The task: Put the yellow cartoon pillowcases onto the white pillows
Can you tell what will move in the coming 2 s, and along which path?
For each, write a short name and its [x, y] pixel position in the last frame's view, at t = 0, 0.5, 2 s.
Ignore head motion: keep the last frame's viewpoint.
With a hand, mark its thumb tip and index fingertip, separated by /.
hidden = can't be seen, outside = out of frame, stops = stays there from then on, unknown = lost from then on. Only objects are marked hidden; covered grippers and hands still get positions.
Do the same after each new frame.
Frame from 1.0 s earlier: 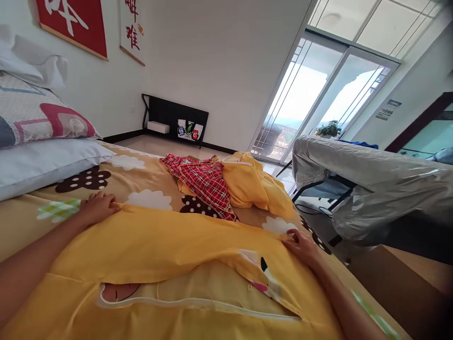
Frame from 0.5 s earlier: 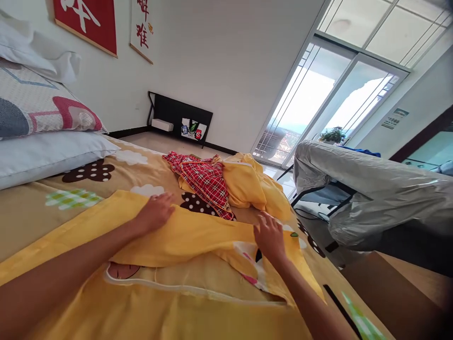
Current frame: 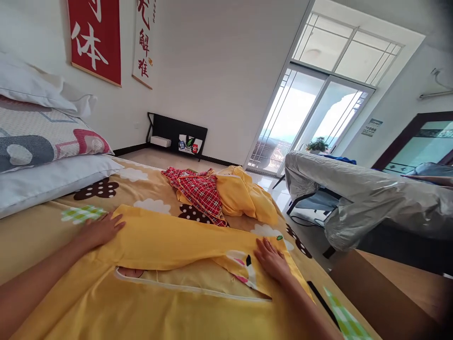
yellow cartoon pillowcase: [180, 279] [179, 280] [190, 305]
left hand: [129, 222]/[131, 214] [180, 258]/[189, 250] [161, 313]/[172, 290]
right hand: [256, 249]/[258, 238] [233, 262]/[230, 255] [222, 267]/[218, 252]

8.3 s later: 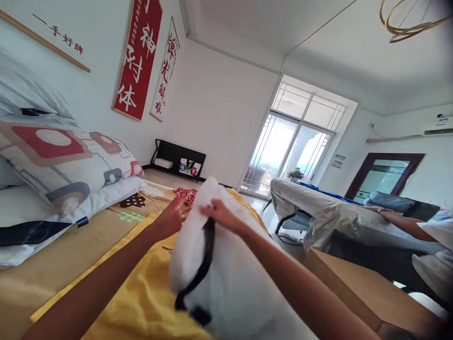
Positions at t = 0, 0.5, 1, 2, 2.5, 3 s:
yellow cartoon pillowcase: [145, 288] [145, 288] [145, 288] [172, 278] [174, 274] [152, 266]
white pillow with navy stripe: hidden [195, 255] [208, 266] [251, 256] [271, 251] [229, 257]
left hand: [185, 199]/[195, 199] [169, 242]/[185, 222] [163, 252]/[165, 249] [196, 257]/[197, 259] [193, 287]/[190, 282] [173, 251]/[175, 250]

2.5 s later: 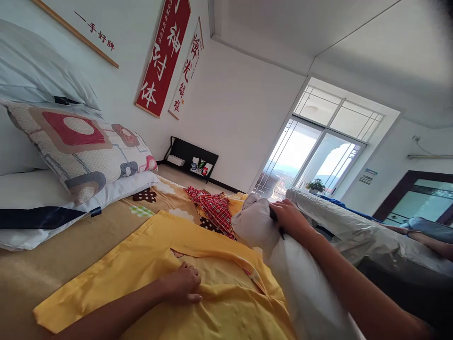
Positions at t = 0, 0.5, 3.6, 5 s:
yellow cartoon pillowcase: [180, 283] [158, 269] [136, 302] [163, 302]
white pillow with navy stripe: [297, 279] [240, 272] [251, 295] hidden
left hand: [199, 302]/[196, 294] [180, 255]/[182, 255] [192, 273]/[178, 276] [217, 280]/[206, 280]
right hand: [276, 221]/[268, 217] [216, 260]/[208, 247] [222, 324]/[217, 290] unknown

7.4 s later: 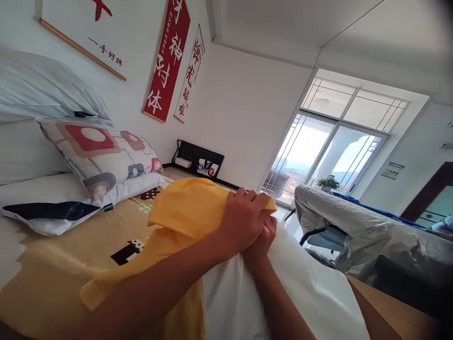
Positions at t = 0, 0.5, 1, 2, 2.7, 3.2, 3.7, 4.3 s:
yellow cartoon pillowcase: [177, 241] [158, 243] [166, 237] [162, 251] [175, 218] [189, 221] [188, 241] [182, 218]
white pillow with navy stripe: hidden hidden [240, 252] [229, 278] [226, 264] [230, 273] [240, 267] [235, 275]
left hand: [261, 208]/[263, 209] [205, 241]/[204, 242] [187, 211]/[187, 196] [194, 226]/[179, 232] [132, 176]/[132, 179] [136, 169]/[134, 175] [201, 217]/[201, 209] [172, 190]/[172, 197]

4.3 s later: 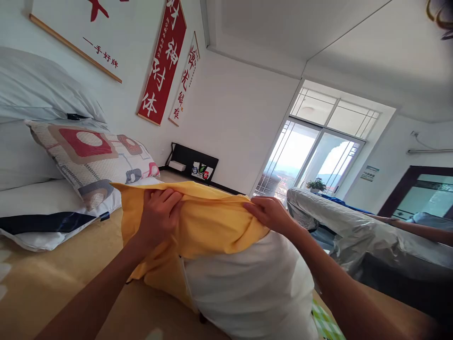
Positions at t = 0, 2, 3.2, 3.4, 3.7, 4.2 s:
yellow cartoon pillowcase: [191, 227] [190, 234] [202, 260] [198, 264] [195, 257] [192, 259]
white pillow with navy stripe: [248, 283] [255, 306] [204, 317] [196, 315] [201, 310] [199, 303]
left hand: [181, 198]/[180, 205] [267, 263]/[269, 255] [183, 209]/[182, 205] [185, 204]/[186, 205] [180, 199]/[178, 205] [180, 201]/[164, 204]
right hand: [244, 201]/[259, 213] [229, 239]/[227, 247] [221, 216]/[227, 230] [215, 222]/[228, 239] [219, 220]/[221, 231] [233, 226]/[224, 225]

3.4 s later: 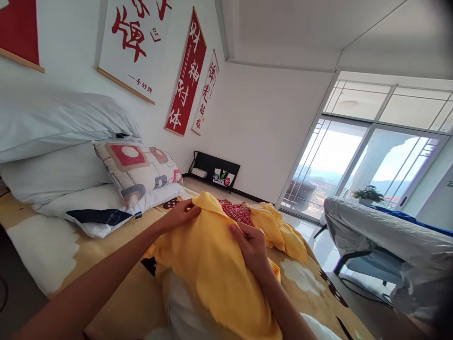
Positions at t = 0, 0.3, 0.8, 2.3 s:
yellow cartoon pillowcase: [212, 264] [211, 259] [206, 258] [205, 245]
white pillow with navy stripe: [209, 312] [215, 310] [212, 300] [205, 278]
left hand: [202, 207]/[203, 209] [198, 203]/[197, 209] [197, 204]/[184, 206] [176, 204]/[178, 207]
right hand: [229, 226]/[242, 244] [235, 225]/[237, 237] [247, 232]/[240, 230] [241, 281]/[245, 236]

